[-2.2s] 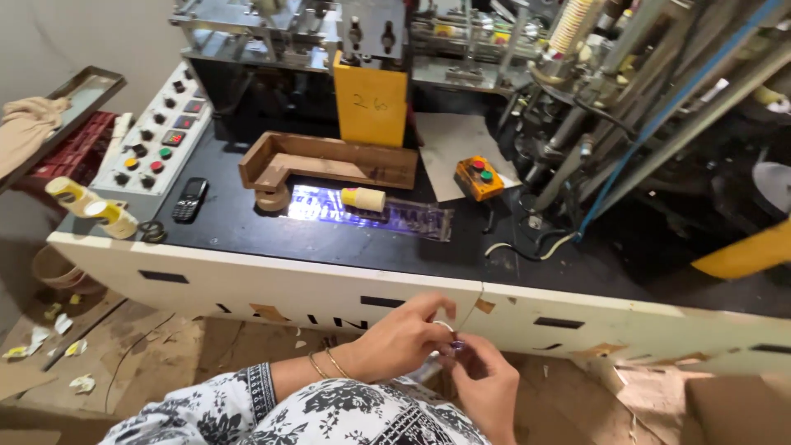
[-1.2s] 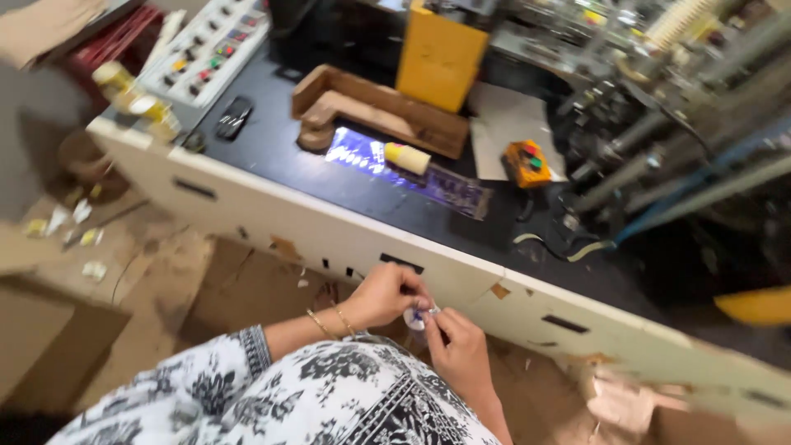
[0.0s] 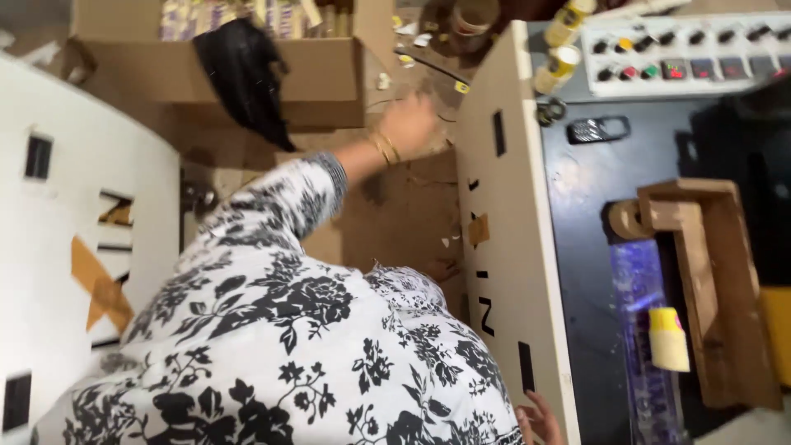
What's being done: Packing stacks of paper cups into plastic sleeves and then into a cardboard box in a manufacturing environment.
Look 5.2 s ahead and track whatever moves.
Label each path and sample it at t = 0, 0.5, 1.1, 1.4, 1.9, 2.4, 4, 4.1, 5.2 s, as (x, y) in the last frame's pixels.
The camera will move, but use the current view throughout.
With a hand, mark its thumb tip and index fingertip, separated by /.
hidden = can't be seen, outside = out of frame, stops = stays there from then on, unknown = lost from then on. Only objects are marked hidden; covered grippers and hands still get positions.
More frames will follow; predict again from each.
short stack of yellow paper cups: (669, 339) (666, 353) (681, 338) (700, 233) (718, 226) stops
stack of yellow paper cups: outside outside outside outside outside outside outside outside (702, 292)
left hand: (431, 130)/(421, 121) (647, 335)/(689, 368) (658, 332)/(675, 361) (689, 256)/(694, 265) (661, 208)/(706, 177) (685, 207)/(711, 184) unknown
right hand: (520, 410)/(532, 394) (539, 403)/(557, 393) (552, 363)/(574, 359) (591, 354)/(603, 352) (587, 247)/(597, 237) (592, 254)/(624, 239) outside outside (518, 370)/(551, 373)

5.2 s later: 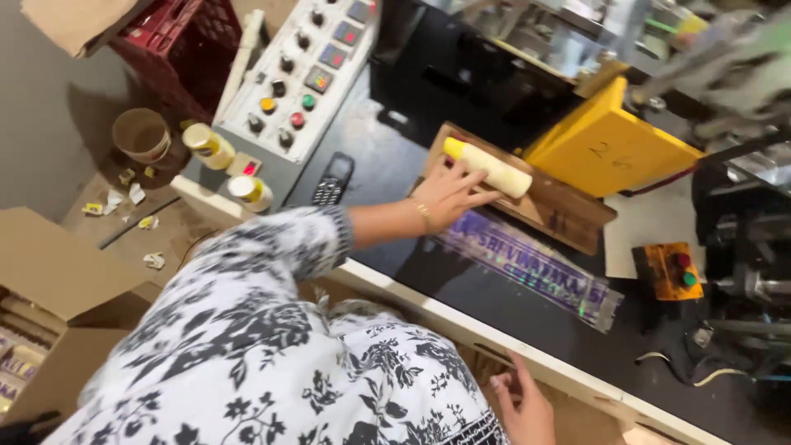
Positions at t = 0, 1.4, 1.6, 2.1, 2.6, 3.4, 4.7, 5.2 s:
red plastic crate: (183, 52) (183, 52) (183, 52) (183, 52) (183, 52) (183, 52) (199, 37) (198, 32)
beige cloth: (68, 22) (68, 22) (68, 22) outside outside outside (123, 2) (143, 26)
left hand: (462, 206)/(492, 196) (35, 251)/(51, 245) (72, 223)/(82, 215) outside outside outside outside (120, 12)/(129, 32)
right hand: (494, 382)/(509, 351) (108, 154)/(123, 132) (147, 138)/(163, 123) outside (149, 7)/(149, 4) outside (222, 56)/(222, 60) (230, 29)/(222, 35)

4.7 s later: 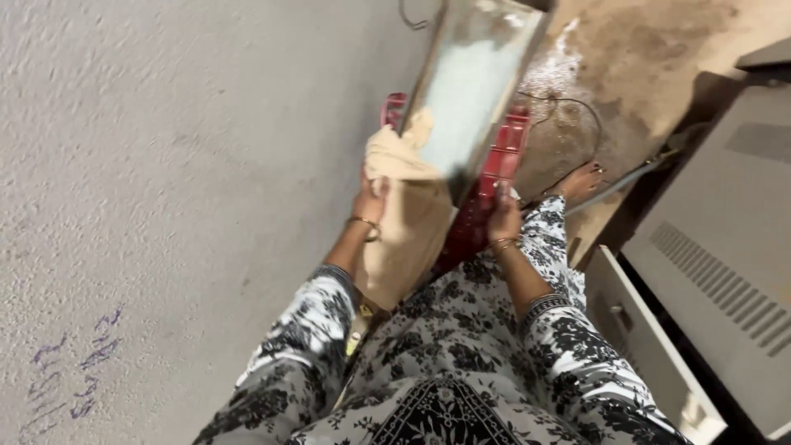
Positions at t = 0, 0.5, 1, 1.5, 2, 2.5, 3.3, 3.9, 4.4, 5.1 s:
red plastic crate: (470, 179) (467, 178) (469, 161) (469, 138) (476, 156) (486, 183) hidden hidden hidden hidden
long metal tray: (455, 124) (488, 120) (496, 103) (493, 73) (485, 81) (459, 109) hidden hidden hidden hidden
beige cloth: (402, 216) (417, 215) (417, 195) (396, 157) (394, 175) (388, 195) hidden hidden hidden hidden
left hand: (386, 174)/(362, 158) (381, 183)/(388, 186) (391, 158)/(393, 157) (377, 146)/(372, 137) (360, 190)/(352, 184) (455, 211)/(456, 181) outside outside outside outside
right hand: (500, 196)/(496, 191) (520, 176)/(508, 186) (518, 164)/(505, 174) (529, 143)/(515, 152) (504, 122)/(533, 98) (622, 186)/(642, 158) outside outside outside outside

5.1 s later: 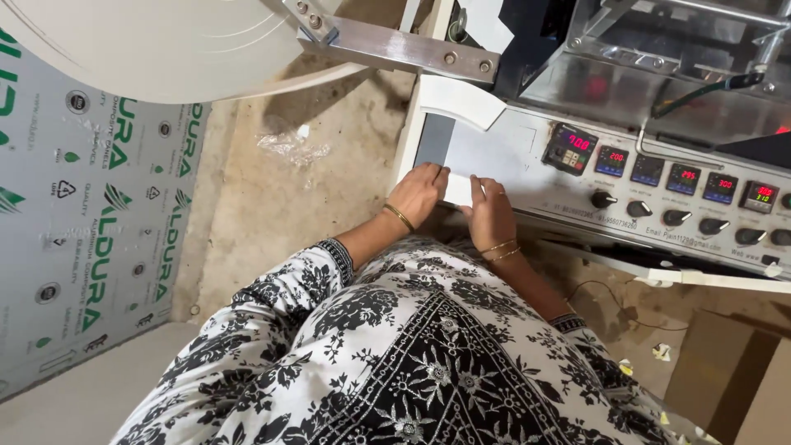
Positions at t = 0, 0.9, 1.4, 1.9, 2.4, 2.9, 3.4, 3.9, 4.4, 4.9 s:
curved white paper blanks: (459, 189) (528, 178) (533, 181) (539, 185) (539, 185) hidden hidden hidden hidden hidden
curved white paper blanks: (461, 103) (461, 103) (469, 97) (452, 181) (449, 186) (551, 182) (553, 186) (553, 186) (553, 186) hidden
curved white paper blanks: hidden hidden hidden (464, 101) (464, 101) (464, 101) (461, 98) (465, 159) (448, 190) (552, 189)
left hand: (436, 189)/(443, 168) (488, 146)/(496, 136) (446, 93)/(454, 78) (433, 186)/(441, 151) (432, 189)/(431, 180) (522, 179)/(532, 166) (430, 99)/(437, 80) (443, 163)/(452, 129) (429, 188)/(436, 174) (537, 183)/(549, 168)
right hand: (461, 209)/(473, 176) (534, 186)/(550, 163) (474, 123)/(491, 96) (467, 198)/(475, 171) (460, 200)/(462, 180) (548, 207)/(565, 178) (467, 121)/(490, 88) (468, 177)/(489, 145) (458, 206)/(464, 184) (555, 211)/(573, 181)

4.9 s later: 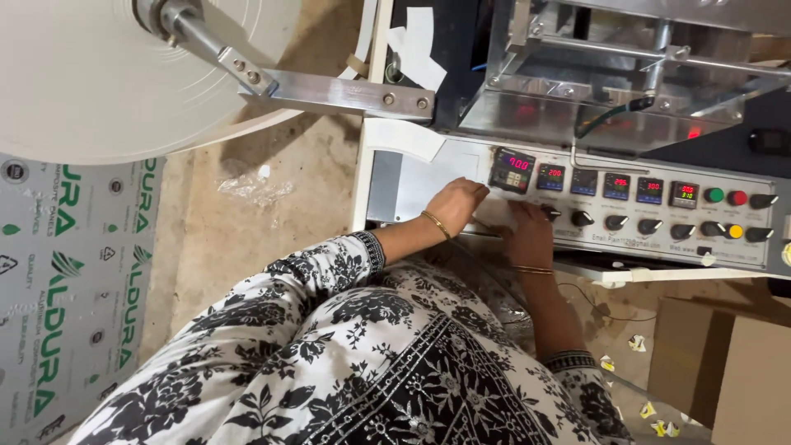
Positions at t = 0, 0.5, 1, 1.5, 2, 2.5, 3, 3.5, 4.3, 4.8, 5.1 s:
curved white paper blanks: (405, 138) (398, 141) (388, 137) (395, 132) (405, 221) (405, 219) (397, 217) (510, 215) hidden hidden (492, 200)
curved white paper blanks: hidden hidden hidden hidden (403, 135) (403, 135) (403, 135) (403, 135) (384, 136) (385, 135) (399, 139)
left hand: (477, 206)/(485, 190) (367, 147)/(372, 134) (344, 158)/(342, 147) (358, 148)/(357, 127) (389, 220)/(391, 207) (389, 221)/(390, 202) (386, 222)/(387, 217) (488, 208)/(499, 198) (359, 155)/(354, 139) (359, 137)/(359, 130) (382, 127)/(387, 113)
right hand: (499, 228)/(511, 200) (402, 171)/(419, 134) (402, 159)/(413, 133) (410, 155)/(417, 119) (403, 238)/(406, 202) (408, 234)/(409, 200) (403, 229)/(401, 214) (503, 234)/(523, 206) (403, 158)/(421, 101) (405, 158)/(417, 104) (411, 159)/(422, 123)

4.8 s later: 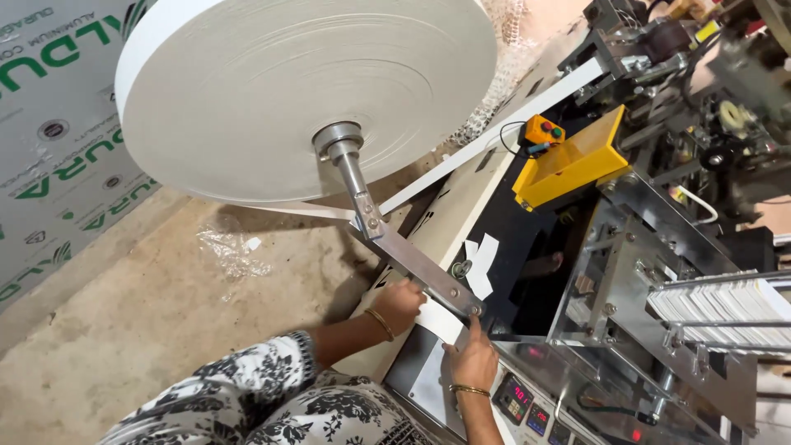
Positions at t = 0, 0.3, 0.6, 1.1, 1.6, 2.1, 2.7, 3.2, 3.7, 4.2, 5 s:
curved white paper blanks: (439, 321) (455, 336) (435, 377) (433, 392) (488, 423) (503, 418) (515, 431) (515, 431) (515, 431) hidden hidden
curved white paper blanks: hidden hidden (450, 322) (450, 322) (450, 322) (450, 322) (453, 320) (419, 395) (463, 421) (501, 428) (507, 430)
left hand: (418, 311)/(420, 305) (450, 322)/(459, 314) (417, 366)/(432, 354) (412, 386)/(423, 371) (464, 399)/(474, 393) (461, 349)/(464, 343) (429, 328)/(436, 312) (402, 388)/(416, 370) (444, 398)/(452, 394) (485, 404)/(490, 398) (401, 331)/(409, 315)
right hand: (445, 349)/(477, 315) (452, 355)/(474, 333) (430, 393)/(450, 368) (423, 413)/(443, 384) (478, 433)/(496, 416) (484, 399)/(504, 386) (456, 349)/(480, 329) (419, 417)/(438, 390) (465, 442)/(479, 420) (490, 444)/(516, 424) (445, 339)/(463, 318)

